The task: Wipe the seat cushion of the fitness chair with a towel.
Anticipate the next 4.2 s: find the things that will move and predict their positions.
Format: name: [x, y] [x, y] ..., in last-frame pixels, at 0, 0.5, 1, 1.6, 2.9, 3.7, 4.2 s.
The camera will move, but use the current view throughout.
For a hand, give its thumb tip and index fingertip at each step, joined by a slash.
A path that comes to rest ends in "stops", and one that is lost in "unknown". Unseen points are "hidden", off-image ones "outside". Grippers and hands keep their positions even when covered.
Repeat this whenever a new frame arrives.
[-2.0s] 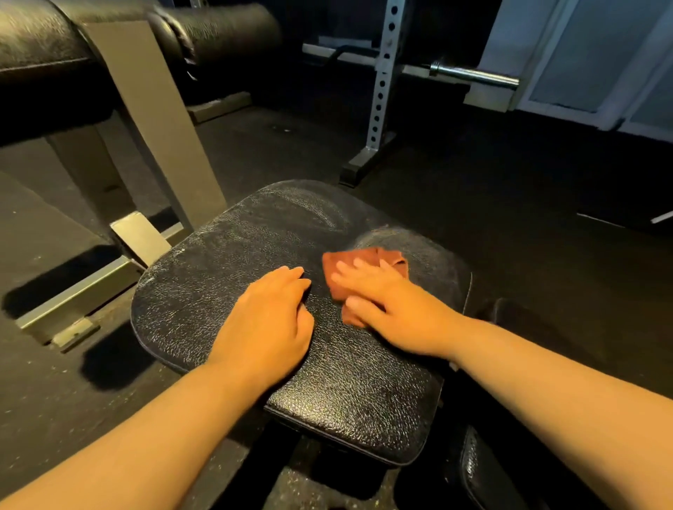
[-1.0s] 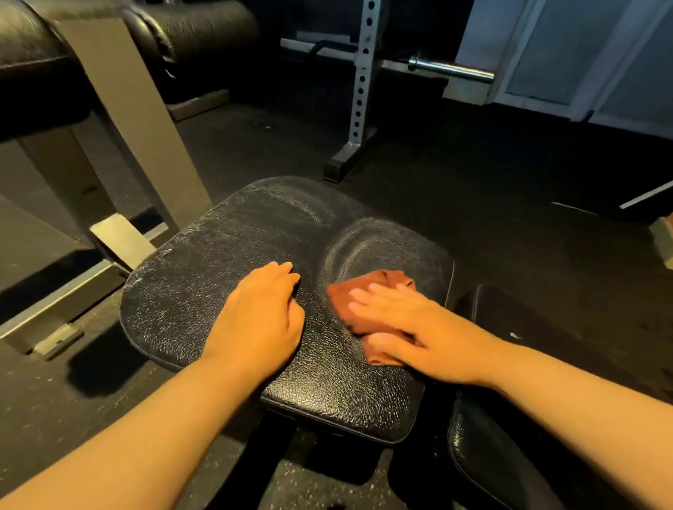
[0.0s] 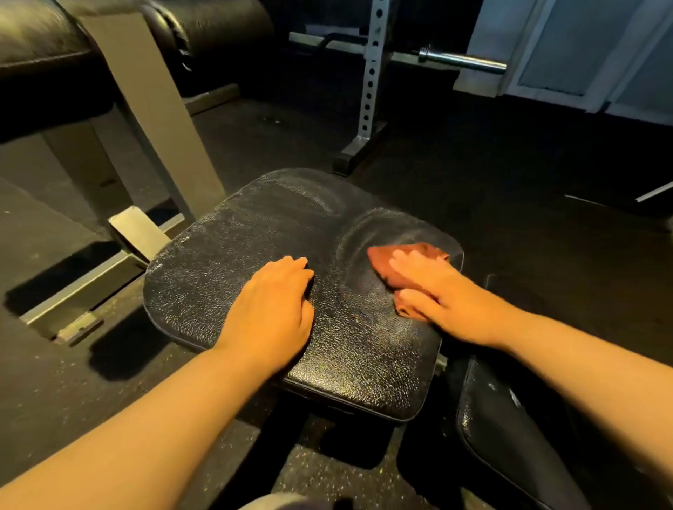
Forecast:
orange-red towel: [405, 268] [394, 275] [393, 284] [383, 265] [390, 297] [354, 340] [378, 308]
left hand: [303, 294]/[310, 267] [283, 299]/[286, 279] [265, 311]/[271, 280] [262, 318]/[266, 294] [276, 331]/[280, 303] [293, 324]/[299, 293] [300, 322]/[307, 286]
right hand: [398, 296]/[391, 258] [385, 303]/[377, 268] [380, 308]/[383, 280] [362, 279]/[375, 261] [392, 319]/[388, 302] [362, 376]/[341, 333] [386, 339]/[370, 317]

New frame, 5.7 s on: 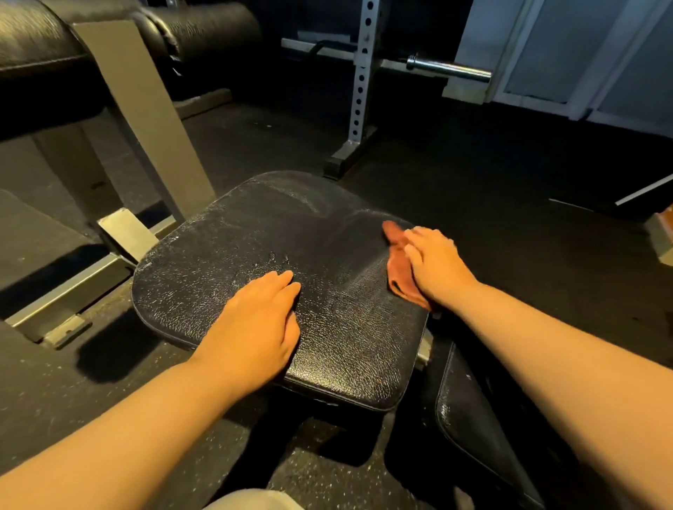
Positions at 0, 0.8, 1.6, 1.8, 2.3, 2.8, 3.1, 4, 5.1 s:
orange-red towel: [405, 263] [358, 329] [316, 341] [371, 319] [370, 300] [375, 274] [380, 265] [338, 268] [381, 266]
left hand: [292, 315]/[294, 287] [295, 311]/[296, 290] [265, 317]/[265, 286] [248, 316]/[249, 279] [248, 320]/[250, 292] [249, 313]/[250, 287] [251, 313]/[251, 291] [253, 321]/[253, 292] [270, 308]/[268, 286]
right hand: [408, 248]/[400, 246] [358, 306]/[337, 280] [314, 322]/[304, 283] [366, 291]/[352, 267] [371, 277]/[365, 267] [382, 262]/[392, 250] [357, 284]/[374, 260] [312, 304]/[323, 298] [352, 269]/[345, 250]

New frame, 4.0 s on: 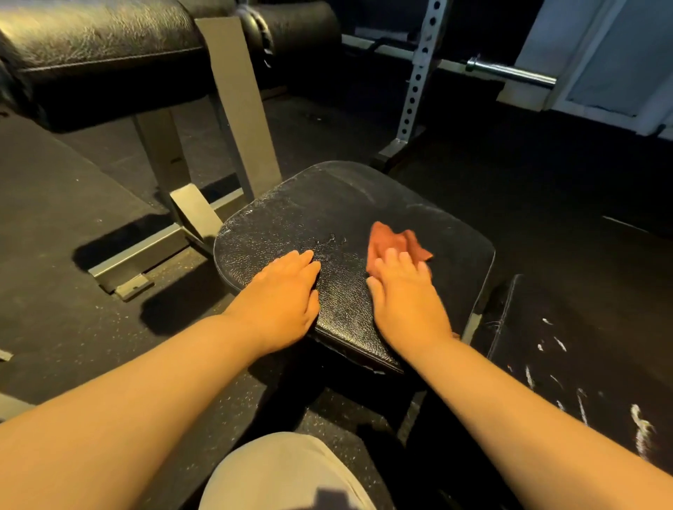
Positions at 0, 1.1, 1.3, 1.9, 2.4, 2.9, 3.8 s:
orange-red towel: [395, 252] [433, 256] [394, 291] [431, 279] [445, 276] [447, 262] [450, 225]
left hand: [318, 288]/[317, 265] [332, 280]/[329, 261] [331, 279]/[330, 264] [339, 283]/[342, 258] [344, 287]/[347, 260] [354, 285]/[358, 256] [366, 269]/[371, 241]
right hand: [369, 281]/[376, 278] [405, 255]/[399, 238] [367, 316]/[347, 279] [425, 295]/[402, 255] [429, 285]/[413, 248] [425, 268]/[412, 233] [450, 233]/[445, 205]

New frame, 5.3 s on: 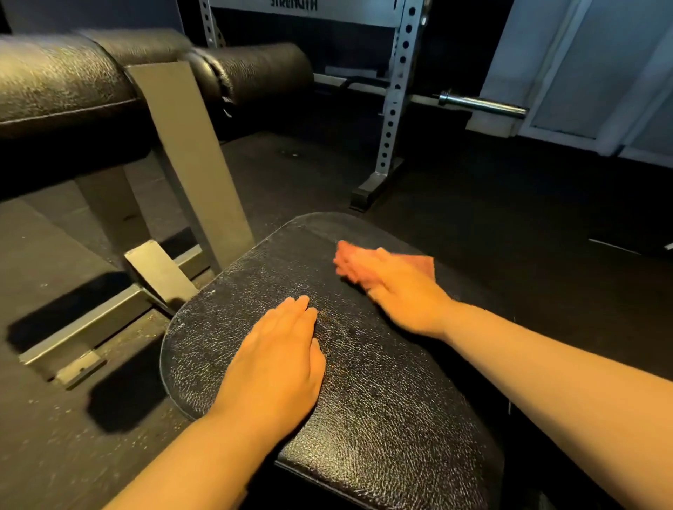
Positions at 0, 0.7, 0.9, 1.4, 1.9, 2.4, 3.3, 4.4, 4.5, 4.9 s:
orange-red towel: [381, 269] [380, 273] [366, 274] [423, 317] [406, 317] [373, 279] [315, 262] [327, 220] [295, 234] [280, 244]
left hand: [317, 333]/[317, 293] [306, 324]/[305, 289] [301, 323]/[301, 288] [313, 336]/[316, 299] [316, 338]/[319, 304] [314, 327]/[317, 290] [272, 301]/[272, 264] [244, 298]/[242, 259] [243, 298]/[240, 260] [225, 308]/[234, 275]
right hand: [366, 288]/[343, 251] [381, 287]/[351, 259] [349, 293]/[330, 256] [414, 339]/[389, 294] [396, 337]/[374, 295] [375, 298]/[349, 266] [318, 275]/[287, 243] [308, 218]/[306, 213] [276, 241]/[263, 231] [266, 254]/[237, 233]

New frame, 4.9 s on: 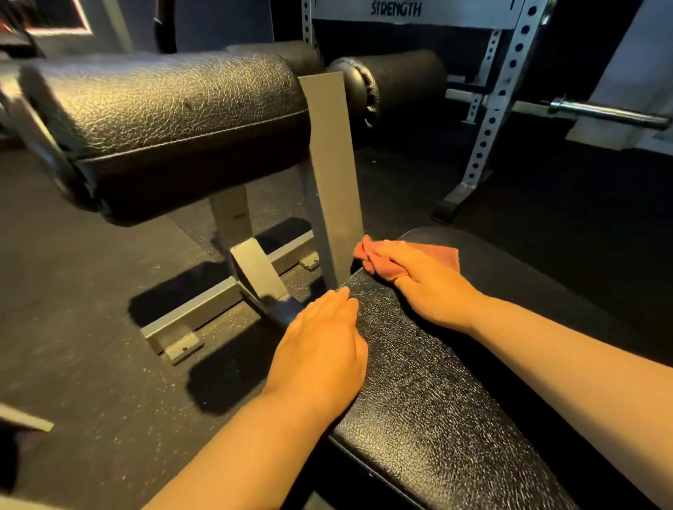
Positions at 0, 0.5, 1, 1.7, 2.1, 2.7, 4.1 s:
orange-red towel: [405, 261] [371, 298] [362, 327] [351, 321] [366, 325] [393, 401] [515, 501]
left hand: [355, 324]/[359, 289] [332, 340]/[334, 308] [303, 362]/[319, 355] [301, 369]/[302, 350] [291, 365]/[300, 354] [319, 388]/[333, 353] [430, 435]/[431, 379]
right hand: [387, 269]/[362, 244] [380, 312]/[339, 287] [375, 343]/[331, 312] [351, 332]/[319, 287] [372, 342]/[337, 293] [400, 425]/[353, 372] outside/[491, 468]

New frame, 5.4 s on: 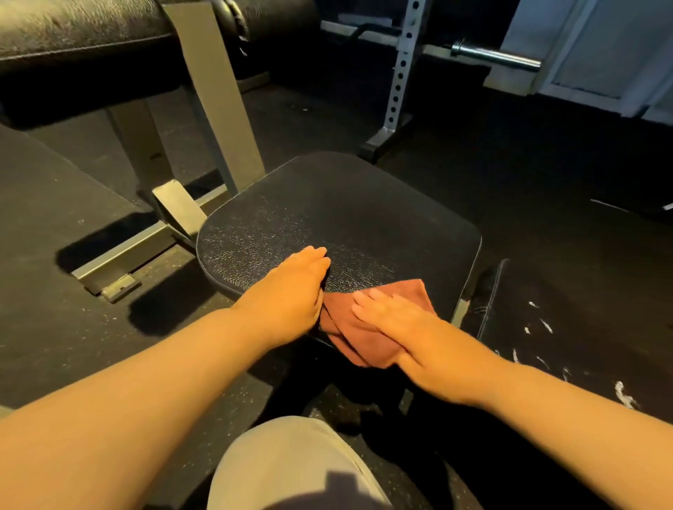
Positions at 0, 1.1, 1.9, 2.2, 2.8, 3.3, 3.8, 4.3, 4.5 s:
orange-red towel: [374, 321] [400, 274] [374, 296] [381, 290] [331, 250] [343, 251] [315, 247] [341, 250] [284, 214]
left hand: [319, 282]/[329, 252] [318, 284]/[323, 257] [335, 287]/[334, 268] [370, 300]/[372, 275] [339, 266]/[333, 251] [335, 279]/[358, 259] [305, 269]/[325, 245] [321, 277]/[348, 255] [274, 231]/[299, 215]
right hand: [393, 341]/[358, 302] [405, 294]/[389, 251] [393, 310]/[376, 266] [390, 307]/[382, 251] [388, 257]/[385, 231] [382, 257]/[377, 231] [379, 257]/[377, 231] stops

